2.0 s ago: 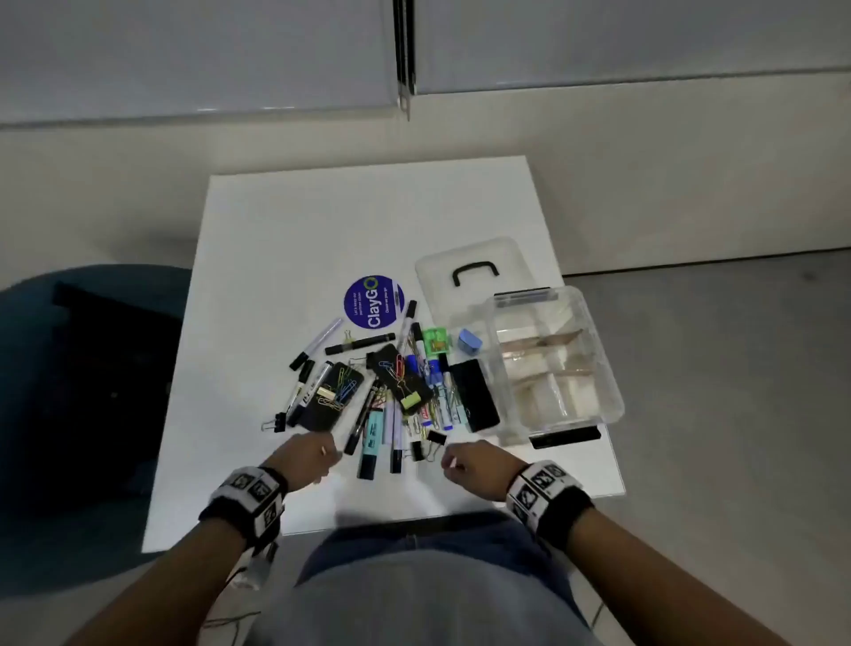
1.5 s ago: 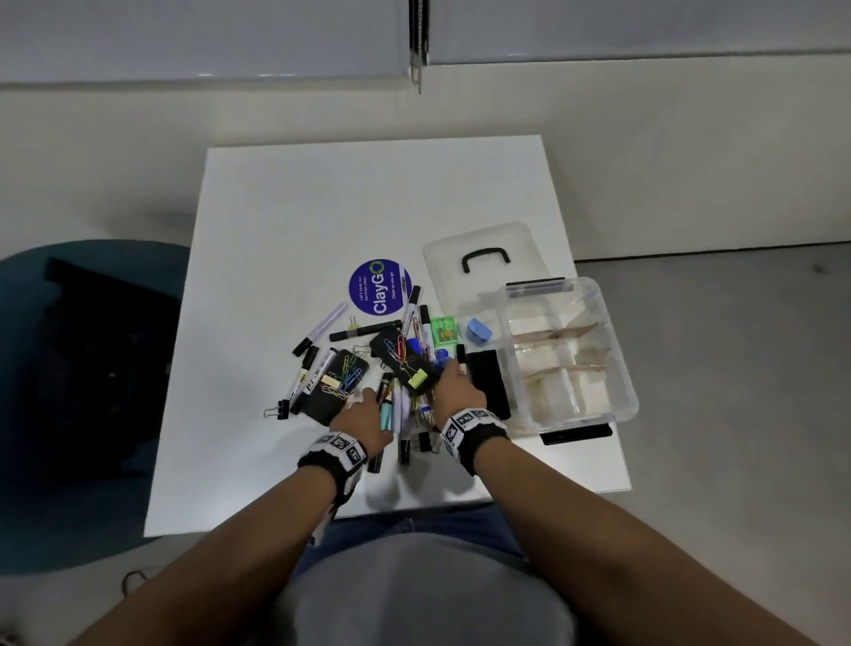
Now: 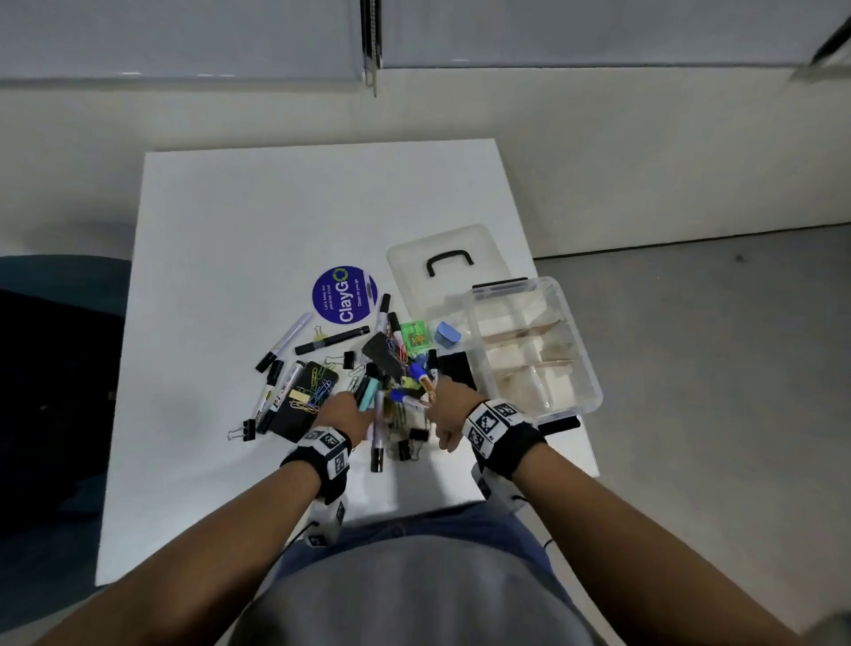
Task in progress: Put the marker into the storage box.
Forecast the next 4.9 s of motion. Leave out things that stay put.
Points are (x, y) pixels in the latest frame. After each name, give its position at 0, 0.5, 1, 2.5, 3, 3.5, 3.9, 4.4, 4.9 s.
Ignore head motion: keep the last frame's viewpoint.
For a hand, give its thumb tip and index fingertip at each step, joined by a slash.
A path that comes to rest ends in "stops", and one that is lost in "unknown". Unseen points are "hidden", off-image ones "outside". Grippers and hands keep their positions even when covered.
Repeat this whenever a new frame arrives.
pair of blue-capped markers: (419, 384) (535, 319) (508, 351) stops
teal highlighter and black marker bunch: (366, 394) (351, 398) (388, 375) (515, 364) stops
bunch of black and white pens: (332, 340) (332, 340) (332, 340) (332, 340) (362, 328) (380, 320) (347, 300) (341, 322) (389, 289)
white markers with black caps: (396, 333) (396, 333) (396, 333) (396, 333) (396, 333) (398, 341) (384, 357) (376, 376) (473, 293)
black eraser with blue back: (387, 356) (387, 356) (387, 356) (373, 364) (366, 363) (358, 361) (351, 359) stops
left hand: (373, 410)/(361, 419) (358, 419)/(350, 425) (390, 395)/(396, 384) (364, 384)/(354, 350) (355, 355)/(348, 327) (381, 332)/(365, 331) (343, 296)/(339, 300) (333, 338)/(321, 327) (384, 309)/(378, 307)
right hand: (431, 418)/(438, 414) (577, 320)/(562, 320) (555, 334)/(543, 323) (434, 383)/(435, 360) (410, 358)/(436, 343) (400, 356)/(409, 367) (393, 383)/(401, 368) (377, 382)/(386, 382) (477, 302)/(462, 285)

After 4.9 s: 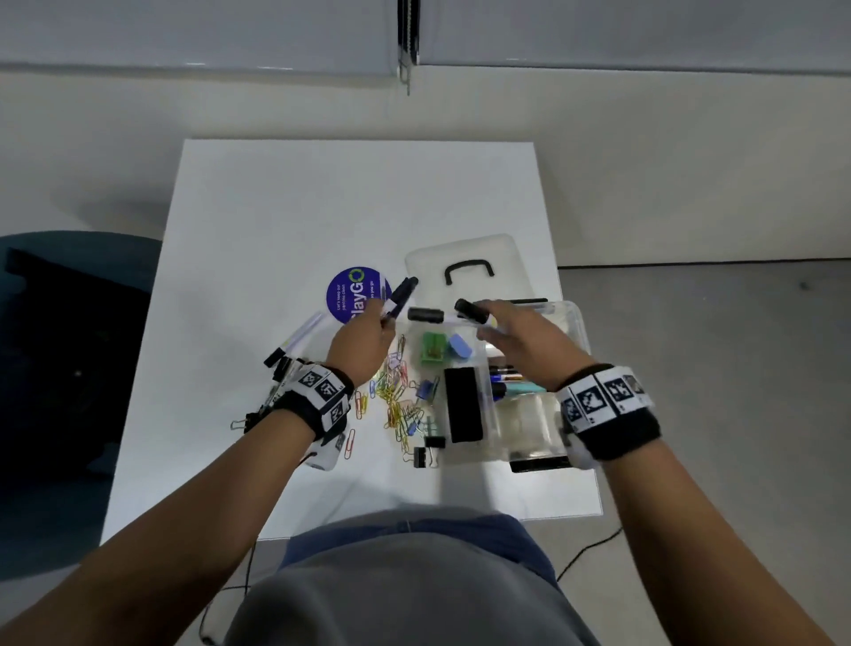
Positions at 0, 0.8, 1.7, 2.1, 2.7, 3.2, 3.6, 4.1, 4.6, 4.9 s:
bunch of black and white pens: (398, 298) (506, 350) (550, 370) (558, 374) (519, 373) stops
white markers with black caps: (479, 316) (544, 380) hidden hidden hidden hidden hidden hidden hidden hidden
lavender pen with black cap: (377, 446) (377, 446) (549, 389) (618, 353) (518, 386) stops
lavender pen with black cap: (294, 338) (294, 338) (294, 338) (294, 338) (294, 338) (298, 335) (296, 340) (287, 319) (364, 255) (471, 311)
black-capped whiteboard marker bunch: (281, 383) (281, 383) (281, 383) (281, 383) (281, 383) (281, 383) (281, 383) (281, 383) (407, 333) (519, 345)
black rectangular eraser: hidden (302, 410) (302, 410) (302, 410) (302, 410) (295, 403) (295, 404) (304, 411) (312, 403) (317, 398)
left hand: (389, 320)/(384, 316) (481, 363)/(479, 356) (530, 383)/(531, 372) (544, 375)/(531, 371) (458, 359)/(467, 360) (294, 368)/(277, 350) (283, 382)/(276, 359) (263, 339)/(270, 336) (358, 282)/(367, 289) (457, 331)/(453, 331)
right hand: (481, 327)/(468, 306) (566, 351)/(561, 337) (580, 386)/(583, 376) (670, 347)/(664, 345) (552, 368)/(539, 356) (347, 425)/(317, 399) (328, 416)/(307, 397) (306, 387)/(315, 372) (402, 360)/(405, 359) (553, 355)/(540, 354)

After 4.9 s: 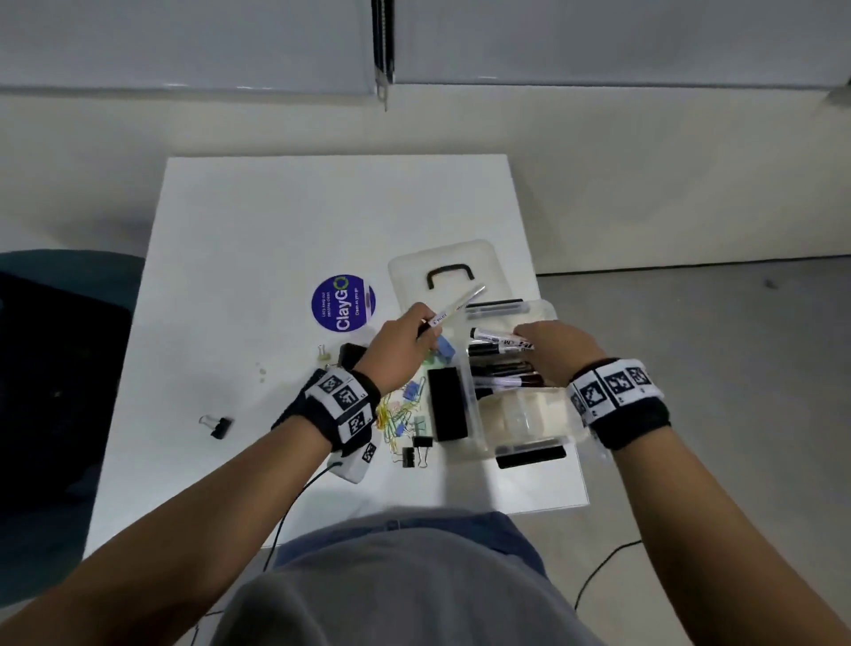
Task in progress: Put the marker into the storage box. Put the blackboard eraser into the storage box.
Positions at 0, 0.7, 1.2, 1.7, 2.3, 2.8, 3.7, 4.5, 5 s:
lavender pen with black cap: (452, 309) (505, 374) (514, 377) (514, 377) (514, 377) (514, 377) (514, 377) hidden hidden
black-capped whiteboard marker bunch: (500, 342) (504, 356) (507, 366) stops
black eraser with blue back: (351, 360) (351, 360) (359, 364) (370, 377) (368, 382) (386, 361) (511, 327) (495, 350) (495, 350)
black rectangular eraser: (448, 402) (448, 402) (448, 402) (448, 402) (448, 402) (448, 402) (452, 413) (416, 346) (505, 306)
left hand: (438, 327)/(434, 327) (501, 367)/(497, 348) (370, 396)/(346, 340) (361, 356)/(358, 339) (363, 350)/(361, 355) (366, 349)/(369, 360) (436, 383)/(459, 369) (393, 348)/(394, 337) (485, 313)/(484, 296)
right hand: (531, 346)/(519, 347) (538, 336)/(526, 324) (393, 406)/(386, 407) (371, 392)/(389, 388) (363, 392)/(374, 393) (378, 370)/(389, 364) (524, 339)/(506, 318) (505, 327)/(486, 328) (519, 307)/(511, 298)

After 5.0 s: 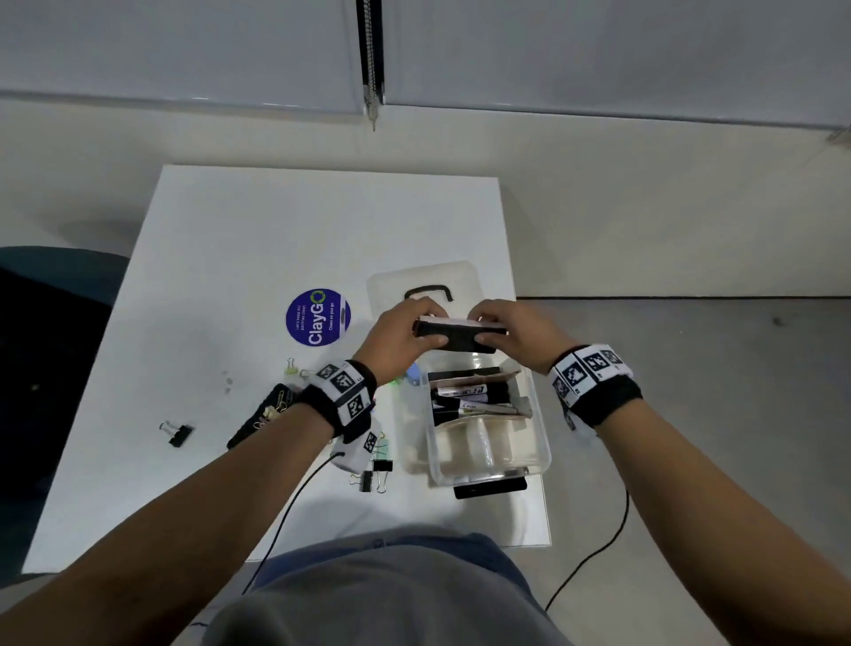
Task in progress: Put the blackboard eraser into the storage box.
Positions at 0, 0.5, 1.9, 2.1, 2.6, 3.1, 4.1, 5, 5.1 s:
black rectangular eraser: (459, 334) (452, 376) (464, 364) stops
black rectangular eraser: (263, 417) (263, 417) (311, 421) (314, 432) (318, 424) (385, 325) (445, 357) (460, 354) (462, 353)
left hand: (444, 340)/(443, 322) (430, 353)/(430, 329) (308, 391)/(306, 397) (303, 395)/(303, 399) (309, 399)/(319, 403) (331, 391)/(344, 384) (434, 390)/(435, 374) (333, 369)/(333, 340) (255, 386)/(249, 359)
right hand: (480, 336)/(473, 325) (482, 364)/(475, 364) (331, 392)/(332, 397) (344, 400)/(340, 410) (335, 402)/(342, 402) (390, 332)/(380, 306) (459, 361)/(444, 346) (402, 327)/(399, 330) (363, 357)/(361, 359)

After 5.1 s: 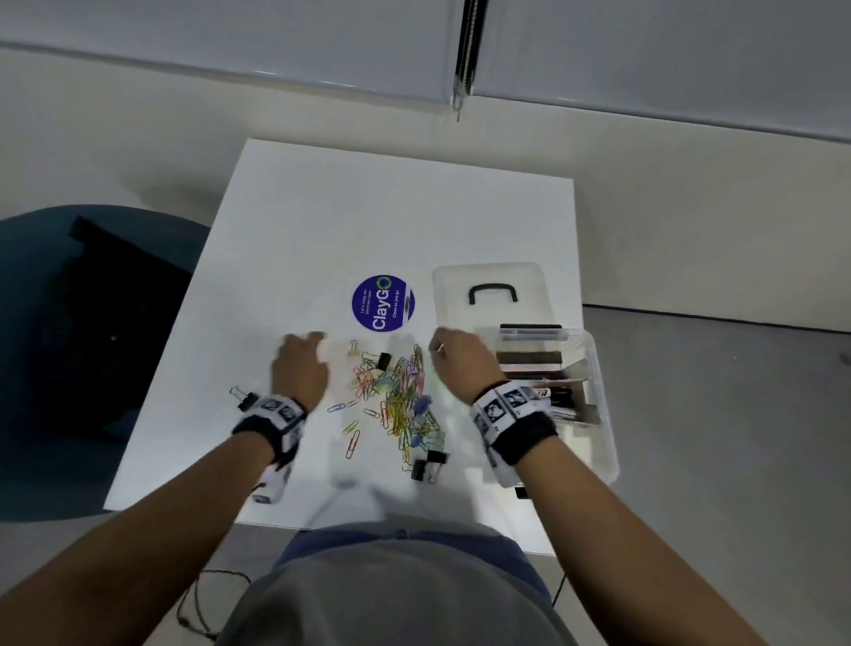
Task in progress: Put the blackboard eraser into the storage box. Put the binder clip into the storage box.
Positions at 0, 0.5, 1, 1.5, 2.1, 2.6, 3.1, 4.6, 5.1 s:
black binder clip: (247, 401) (319, 402) hidden hidden hidden hidden hidden hidden hidden
left hand: (324, 364)/(321, 337) (321, 405)/(312, 395) (371, 370)/(364, 368) (363, 359)/(353, 370) (397, 390)/(383, 400) (400, 398)/(396, 396) (532, 467)/(535, 426) (375, 408)/(375, 402) (387, 419)/(389, 418)
right hand: (438, 350)/(435, 351) (413, 449)/(403, 419) (430, 419)/(423, 399) (433, 396)/(425, 391) (405, 407)/(424, 381) (441, 392)/(439, 372) (555, 442)/(543, 430) (420, 414)/(410, 392) (428, 391)/(426, 398)

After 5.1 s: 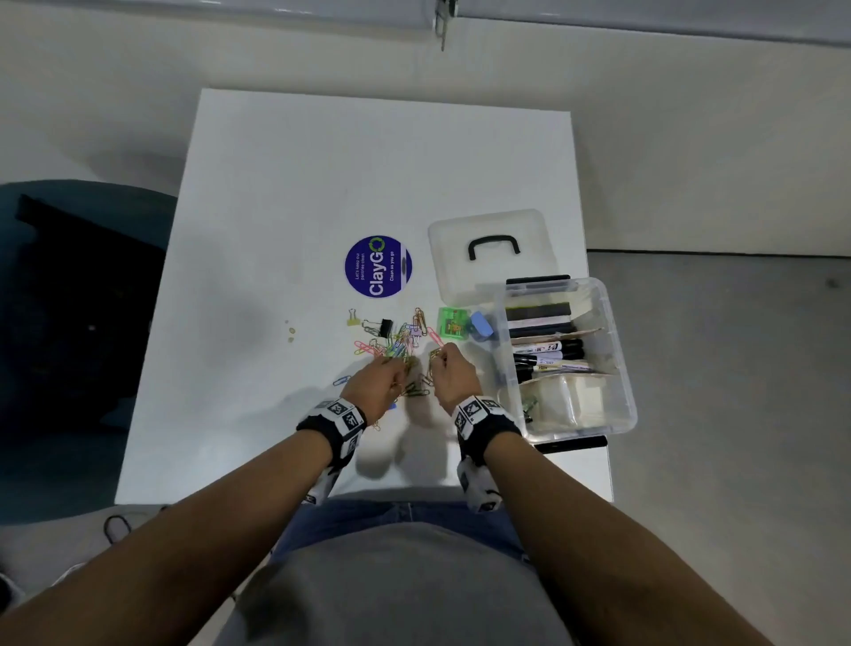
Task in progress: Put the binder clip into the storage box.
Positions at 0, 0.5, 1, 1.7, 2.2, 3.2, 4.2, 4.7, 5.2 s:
black binder clip: (386, 328) (386, 328) (386, 328) (386, 328) (386, 328) (386, 328) (384, 325) (392, 333) (425, 336)
left hand: (396, 388)/(398, 386) (389, 405)/(385, 394) (389, 411)/(387, 401) (509, 392)/(510, 377) (535, 411)/(552, 384) (382, 378)/(388, 361) (340, 324)/(353, 331) (352, 320)/(340, 311) (384, 329)/(374, 329)
right hand: (436, 356)/(434, 363) (442, 360)/(453, 362) (449, 398)/(457, 375) (549, 377)/(542, 382) (569, 392)/(561, 396) (415, 345)/(413, 329) (390, 313)/(391, 318) (382, 337)/(400, 319) (412, 332)/(419, 332)

